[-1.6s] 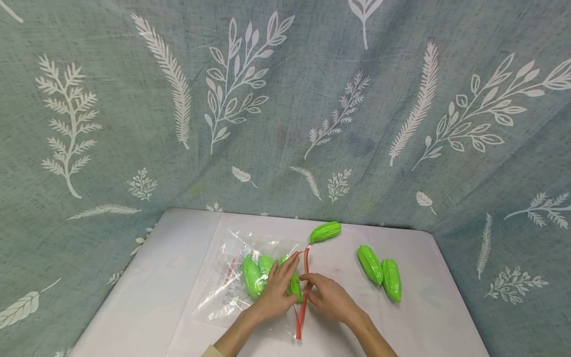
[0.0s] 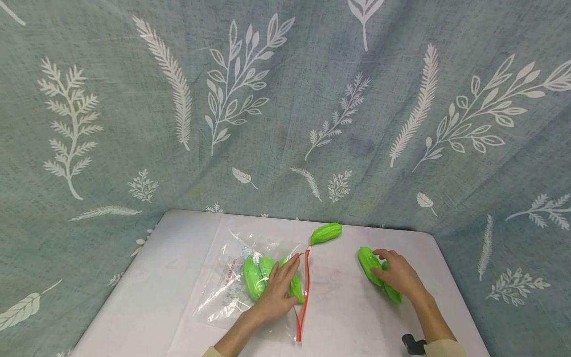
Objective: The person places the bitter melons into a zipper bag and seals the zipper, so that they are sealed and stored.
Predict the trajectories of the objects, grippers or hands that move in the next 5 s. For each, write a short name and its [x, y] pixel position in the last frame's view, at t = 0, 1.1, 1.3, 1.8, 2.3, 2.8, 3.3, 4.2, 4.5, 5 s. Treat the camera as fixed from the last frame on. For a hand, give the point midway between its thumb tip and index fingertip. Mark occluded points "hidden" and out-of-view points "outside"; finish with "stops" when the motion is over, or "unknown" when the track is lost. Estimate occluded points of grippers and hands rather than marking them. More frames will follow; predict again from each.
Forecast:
green bitter melon: [371, 266] [370, 266] [370, 267] [368, 266] [365, 265] [359, 265] [353, 265] [333, 276] [327, 280] [317, 284]
right hand: [360, 261] [359, 263] [359, 264] [357, 263] [354, 263] [348, 262] [342, 262] [323, 273] [317, 276] [307, 280]

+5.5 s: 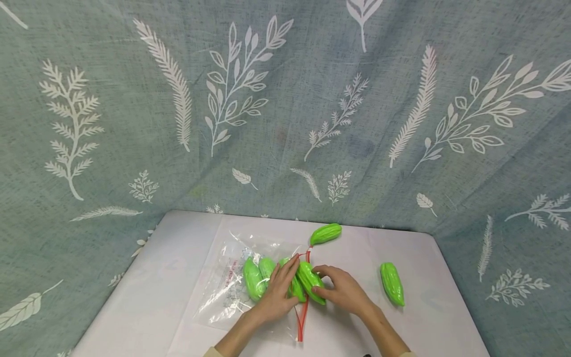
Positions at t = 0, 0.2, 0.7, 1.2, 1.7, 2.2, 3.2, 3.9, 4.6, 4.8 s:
green bitter melon: [311, 284] [309, 283] [305, 283] [300, 284] [298, 285] [295, 284] stops
green bitter melon: [253, 279] [252, 280] [247, 281] [242, 283] [241, 281] [235, 282] stops
green bitter melon: [268, 270] [266, 271] [263, 272] [259, 275] [257, 275] [252, 276] stops
green bitter melon: [294, 283] [293, 282] [285, 277] [277, 271] [275, 271] [271, 272] stops
right hand: [301, 278] [299, 278] [295, 277] [291, 278] [290, 280] [289, 281] [288, 283] [304, 262] [315, 236] [315, 239]

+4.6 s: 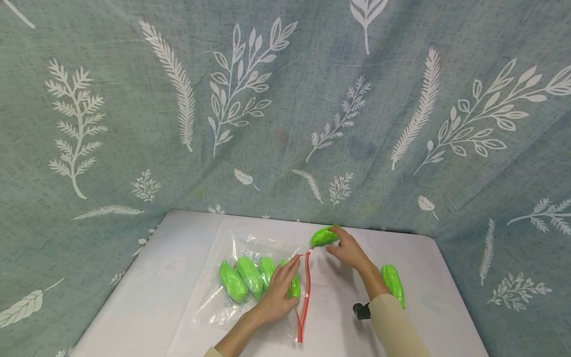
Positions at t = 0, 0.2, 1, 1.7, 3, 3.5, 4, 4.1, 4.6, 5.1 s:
green bitter melon: [326, 236] [325, 237] [331, 245] [334, 250] [336, 255] [338, 258] [326, 276] [323, 279] [313, 282] [311, 278]
right hand: [316, 237] [316, 240] [324, 244] [329, 245] [331, 254] [329, 260] [317, 277] [314, 279] [303, 281] [299, 274]

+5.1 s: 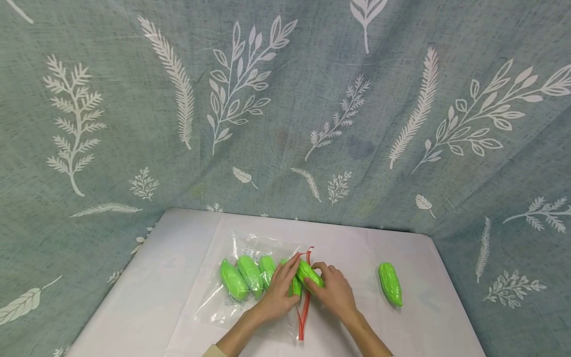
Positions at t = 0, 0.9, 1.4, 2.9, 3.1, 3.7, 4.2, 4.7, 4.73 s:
green bitter melon: [293, 282] [277, 271] [275, 271] stops
green bitter melon: [310, 276] [301, 278] [295, 270] [289, 264] stops
green bitter melon: [251, 275] [243, 277] stops
green bitter melon: [268, 271] [261, 273] stops
right hand: [297, 272] [294, 275] [290, 274] [290, 272] [291, 273] [291, 273] [307, 268] [339, 264] [342, 263]

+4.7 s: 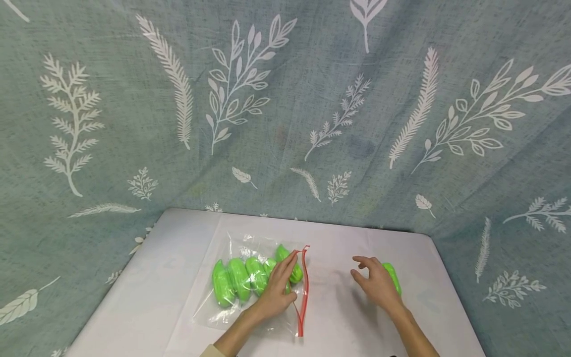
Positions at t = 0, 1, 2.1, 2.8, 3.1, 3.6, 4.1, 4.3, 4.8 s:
green bitter melon: [393, 280] [390, 285] [378, 280] [354, 281] [342, 285] [325, 282] [313, 284] [310, 285] [304, 288]
right hand: [341, 264] [374, 269] [364, 264] [341, 266] [330, 268] [317, 266] [307, 268] [303, 266] [299, 273]

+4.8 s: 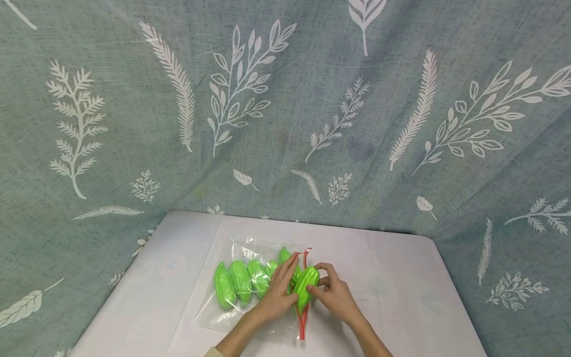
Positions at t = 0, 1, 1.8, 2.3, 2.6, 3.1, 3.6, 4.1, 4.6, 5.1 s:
green bitter melon: [272, 272] [272, 272] [272, 272] [272, 272] [272, 272] [272, 272] [272, 272] [272, 272] [272, 272] [271, 284]
green bitter melon: [290, 267] [290, 267] [290, 267] [290, 267] [290, 267] [290, 267] [290, 267] [290, 267] [290, 267] [287, 279]
green bitter melon: [305, 290] [296, 304] [287, 314] [283, 317] stops
left hand: [287, 274] [286, 273] [286, 273] [287, 273] [288, 274] [293, 273] [291, 259] [293, 246] stops
right hand: [300, 275] [294, 287] [289, 292] [288, 294] [287, 294] [296, 286] [307, 269] [301, 256] [297, 251] [295, 253]

